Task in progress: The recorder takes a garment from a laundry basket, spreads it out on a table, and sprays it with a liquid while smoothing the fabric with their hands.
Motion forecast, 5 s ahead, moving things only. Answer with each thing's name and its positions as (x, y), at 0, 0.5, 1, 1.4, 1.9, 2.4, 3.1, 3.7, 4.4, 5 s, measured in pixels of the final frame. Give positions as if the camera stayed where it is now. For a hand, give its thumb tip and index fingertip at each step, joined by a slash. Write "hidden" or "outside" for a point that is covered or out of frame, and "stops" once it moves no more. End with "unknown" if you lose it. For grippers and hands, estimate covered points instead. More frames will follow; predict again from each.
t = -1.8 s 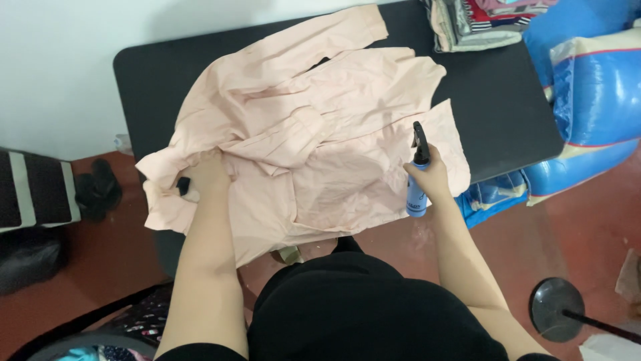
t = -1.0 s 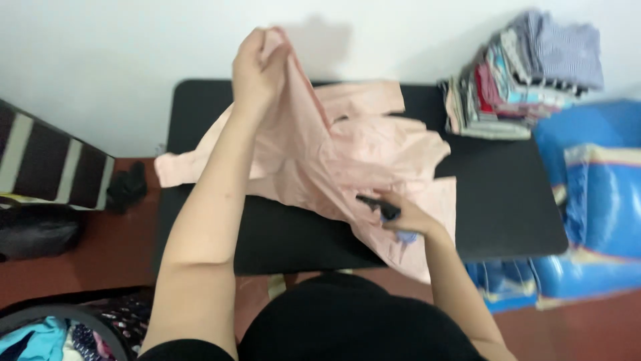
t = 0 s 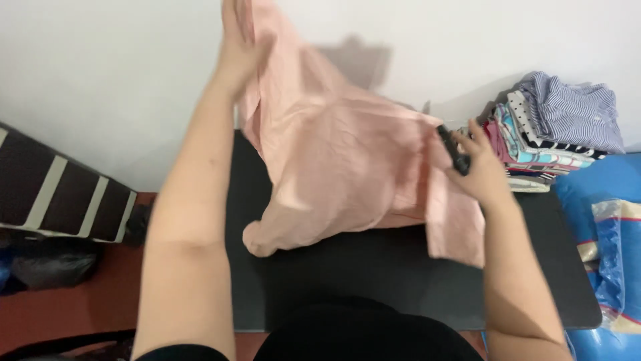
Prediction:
pale pink long-sleeved blouse: (346, 160) (338, 187) (336, 215) (330, 221) (308, 158) (298, 171) (307, 163) (308, 168) (300, 175) (288, 189)
blue spray bottle with black trigger: (461, 162) (432, 252) (446, 263) (497, 213) (430, 202) (401, 252) (352, 233) (370, 244) (426, 209) (383, 237)
left hand: (268, 43)/outside (276, 221)/(246, 207) (262, 270)/(251, 253) (189, 192)/(187, 180) (235, 175)/(193, 160) (280, 199)/(272, 204) (340, 160)/(326, 171) (361, 173)/(346, 168) (231, 237)/(235, 234) (221, 238)/(218, 219)
right hand: (451, 175)/(454, 135) (413, 245)/(422, 223) (431, 233)/(424, 233) (487, 205)/(489, 188) (409, 193)/(424, 156) (388, 253)/(387, 235) (349, 246)/(342, 222) (350, 247)/(350, 204) (401, 217)/(400, 189) (366, 222)/(378, 212)

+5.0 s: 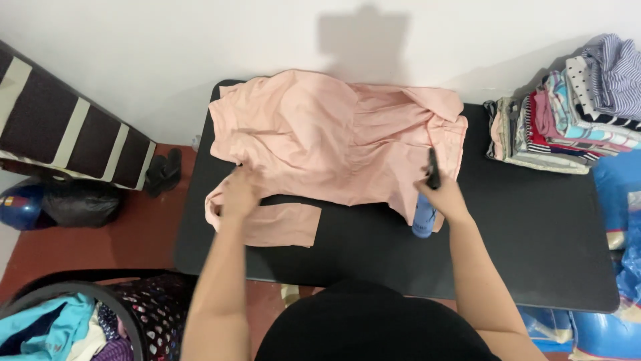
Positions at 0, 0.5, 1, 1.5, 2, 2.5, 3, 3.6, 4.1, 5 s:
pale pink long-sleeved blouse: (330, 145) (330, 160) (327, 168) (323, 170) (322, 166) (335, 159) (344, 161) (346, 172) (362, 183) (361, 178)
blue spray bottle with black trigger: (427, 203) (450, 197) (405, 220) (297, 206) (367, 228) (453, 233) (517, 226) (535, 216) (532, 196) (522, 201)
left hand: (259, 191)/(256, 171) (248, 230)/(254, 226) (225, 194)/(203, 184) (222, 209)/(211, 193) (230, 197)/(214, 182) (313, 177)/(305, 152) (421, 189)/(416, 170) (458, 209)/(465, 200) (452, 149)/(451, 140) (481, 196)/(484, 179)
right hand: (412, 185)/(423, 177) (449, 179)/(467, 172) (385, 217)/(382, 190) (294, 213)/(283, 180) (353, 210)/(359, 174) (443, 211)/(462, 178) (500, 206)/(520, 167) (515, 199)/(523, 183) (516, 192)/(523, 171) (504, 188)/(509, 146)

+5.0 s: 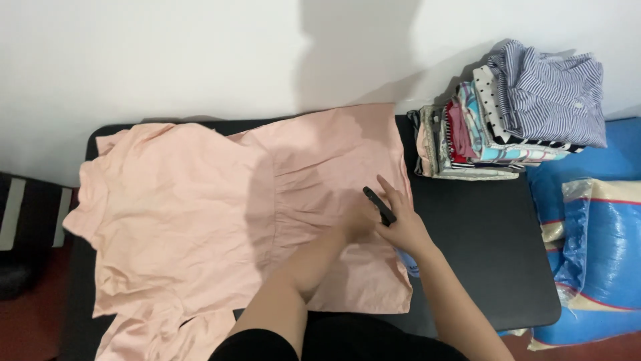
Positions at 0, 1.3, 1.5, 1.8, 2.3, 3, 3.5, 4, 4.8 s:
blue spray bottle with black trigger: (396, 238) (204, 252) (210, 248) (221, 245) (225, 243) (219, 226) (261, 250) (358, 284) (478, 250)
left hand: (379, 222)/(381, 203) (115, 243)/(100, 226) (120, 253)/(116, 236) (103, 299)/(108, 287) (179, 188)/(180, 182) (179, 214)/(168, 191) (183, 218)/(175, 198) (260, 248)/(253, 223) (273, 254)/(266, 234)
right hand: (379, 225)/(378, 179) (181, 244)/(183, 228) (193, 236)/(194, 222) (206, 230)/(205, 219) (212, 230)/(212, 220) (198, 221)/(208, 191) (237, 246)/(248, 215) (337, 264)/(349, 246) (465, 242)/(516, 252)

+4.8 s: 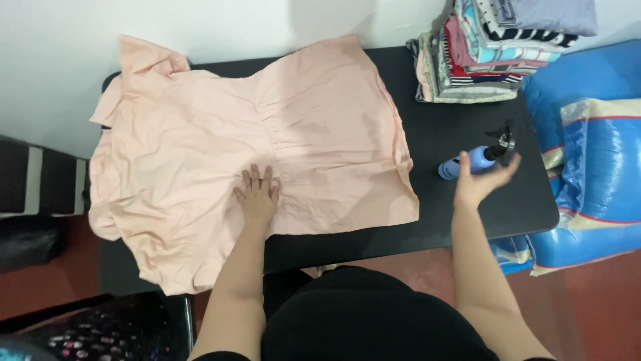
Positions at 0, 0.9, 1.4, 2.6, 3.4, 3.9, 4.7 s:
pale pink long-sleeved blouse: (255, 155) (246, 164) (236, 166) (242, 160) (242, 175) (256, 182) (241, 176)
blue spray bottle with black trigger: (476, 160) (452, 178) stops
left hand: (278, 188)/(270, 169) (185, 259)/(175, 237) (164, 231)/(144, 223) (182, 215)/(164, 198) (157, 234)/(141, 221) (239, 163)/(227, 141) (99, 166)/(95, 167)
right hand: (463, 154)/(512, 154) (370, 225)/(343, 202) (378, 238)/(373, 225) (297, 180)/(300, 170) (368, 175)/(381, 158) (371, 182)/(384, 163) (306, 150)/(315, 133)

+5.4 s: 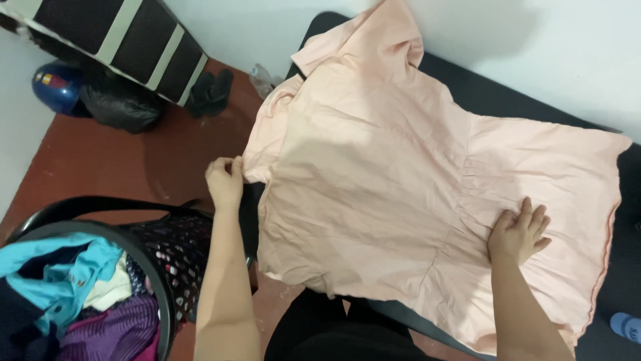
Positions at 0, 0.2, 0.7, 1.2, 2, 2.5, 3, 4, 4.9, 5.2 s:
pale pink long-sleeved blouse: (431, 196) (436, 199) (432, 203) (427, 203) (423, 199) (415, 203) (423, 195) (457, 191) (443, 195) (452, 208)
left hand: (238, 158)/(233, 163) (235, 156)/(232, 181) (242, 168)/(243, 158) (276, 112)/(283, 98) (262, 94)/(250, 82) (398, 146)/(394, 119) (469, 128)/(469, 103) (457, 153)/(462, 126) (394, 195)/(390, 168) (444, 260)/(450, 238)
right hand: (510, 214)/(527, 199) (511, 215)/(527, 201) (510, 217)/(528, 204) (505, 212)/(522, 199) (500, 209)/(514, 195) (480, 178)/(493, 158) (537, 153)/(538, 138) (590, 197)/(605, 180) (579, 275)/(598, 260) (471, 260)/(487, 241)

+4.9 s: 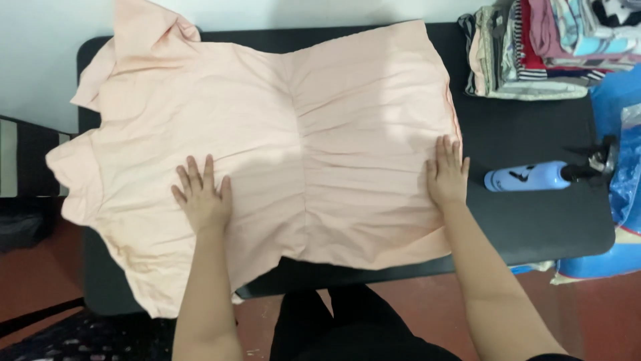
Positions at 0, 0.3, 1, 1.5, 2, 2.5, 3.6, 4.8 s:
pale pink long-sleeved blouse: (272, 155) (283, 163) (280, 187) (277, 189) (264, 168) (273, 141) (271, 140) (240, 163)
left hand: (229, 179)/(210, 158) (298, 212)/(292, 190) (180, 281)/(146, 281) (157, 296)/(149, 293) (98, 213)/(96, 205) (144, 158)/(142, 153) (164, 158)/(150, 142) (172, 197)/(175, 187)
right hand: (426, 160)/(436, 139) (333, 197)/(336, 174) (408, 253)/(412, 230) (444, 251)/(432, 243) (439, 195)/(434, 183) (411, 134)/(412, 131) (410, 148)/(428, 132) (145, 309)/(141, 276)

